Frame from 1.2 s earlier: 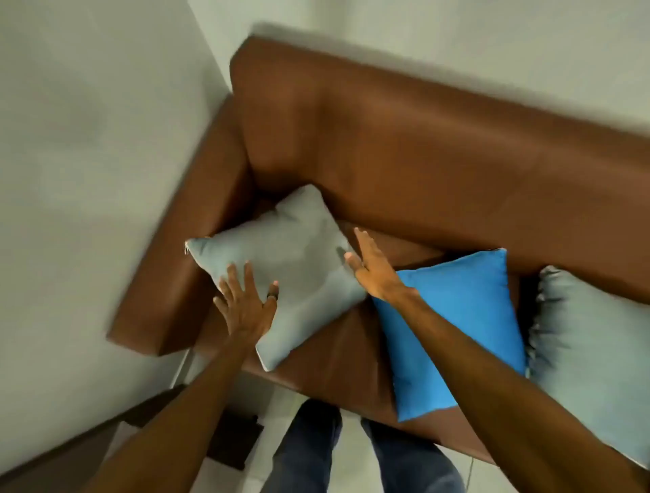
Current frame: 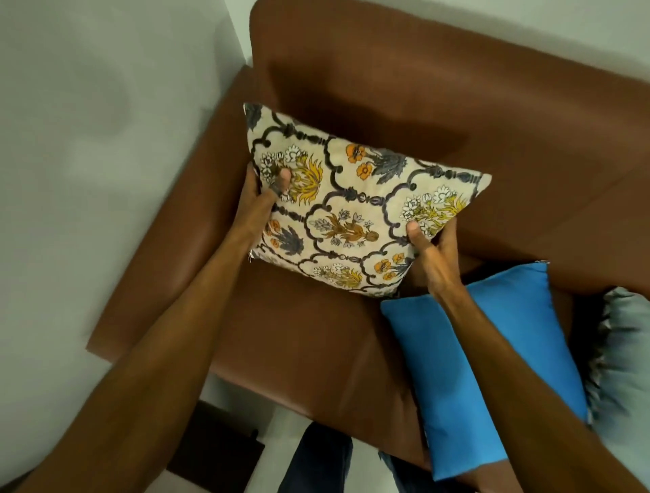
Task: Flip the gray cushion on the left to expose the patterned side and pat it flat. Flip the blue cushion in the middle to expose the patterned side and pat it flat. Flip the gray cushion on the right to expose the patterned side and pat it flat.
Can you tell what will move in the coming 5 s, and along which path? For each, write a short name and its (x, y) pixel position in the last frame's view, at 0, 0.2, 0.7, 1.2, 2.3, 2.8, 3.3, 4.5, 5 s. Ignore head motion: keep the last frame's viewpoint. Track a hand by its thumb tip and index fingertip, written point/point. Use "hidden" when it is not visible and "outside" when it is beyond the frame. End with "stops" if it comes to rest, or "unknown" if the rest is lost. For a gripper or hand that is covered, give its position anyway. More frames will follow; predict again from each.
cream floral cushion with gray back: (347, 208) (349, 198) (334, 202) (334, 202) (334, 202) (334, 202) (349, 197) (524, 315) (524, 315)
blue cushion with fan pattern: (482, 361) (482, 361) (472, 350) (528, 366) (563, 256) (551, 272) stops
cream floral cushion with gray back: (625, 376) (625, 376) (625, 376) (625, 376) (625, 376) (625, 376) (625, 376) outside outside
left hand: (294, 173)/(272, 155) (289, 154)/(263, 140) (451, 357)/(409, 326) (454, 310)/(449, 303) (528, 271)/(533, 238) (474, 268)/(474, 234) (339, 204)/(333, 165) outside/(626, 372) outside
right hand: (405, 223)/(430, 203) (408, 213)/(426, 206) (526, 324)/(543, 307) (640, 391)/(601, 365) (590, 277)/(632, 259) (600, 298)/outside (367, 203)/(377, 173) outside unknown

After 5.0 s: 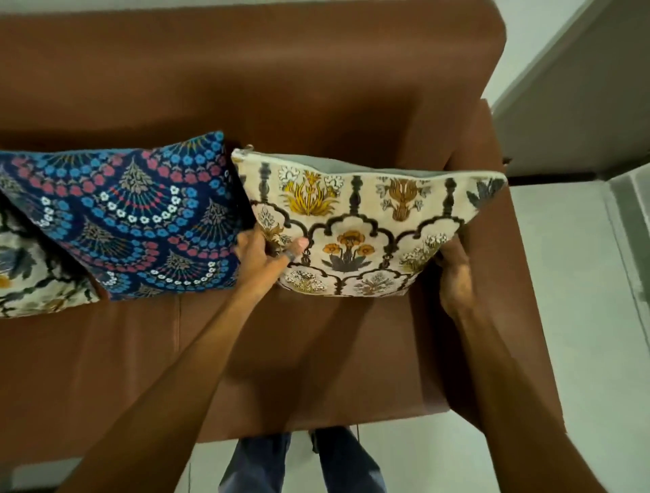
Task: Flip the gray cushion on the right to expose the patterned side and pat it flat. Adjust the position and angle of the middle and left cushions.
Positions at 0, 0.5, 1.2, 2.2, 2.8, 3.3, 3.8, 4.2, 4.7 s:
cream floral cushion with gray back: (30, 269) (30, 269) (30, 269) (30, 269) (30, 269) (30, 269) (30, 269) outside outside
blue cushion with fan pattern: (142, 219) (142, 219) (142, 219) (142, 219) (133, 219) (130, 191) (144, 197) stops
cream floral cushion with gray back: (355, 232) (354, 197) (353, 192) (362, 179) (378, 194) stops
left hand: (306, 241)/(283, 226) (312, 220)/(277, 192) (325, 230)/(279, 197) (328, 259)/(266, 237) (101, 270)/(67, 227) (149, 269)/(129, 249) (69, 280)/(4, 255) outside outside

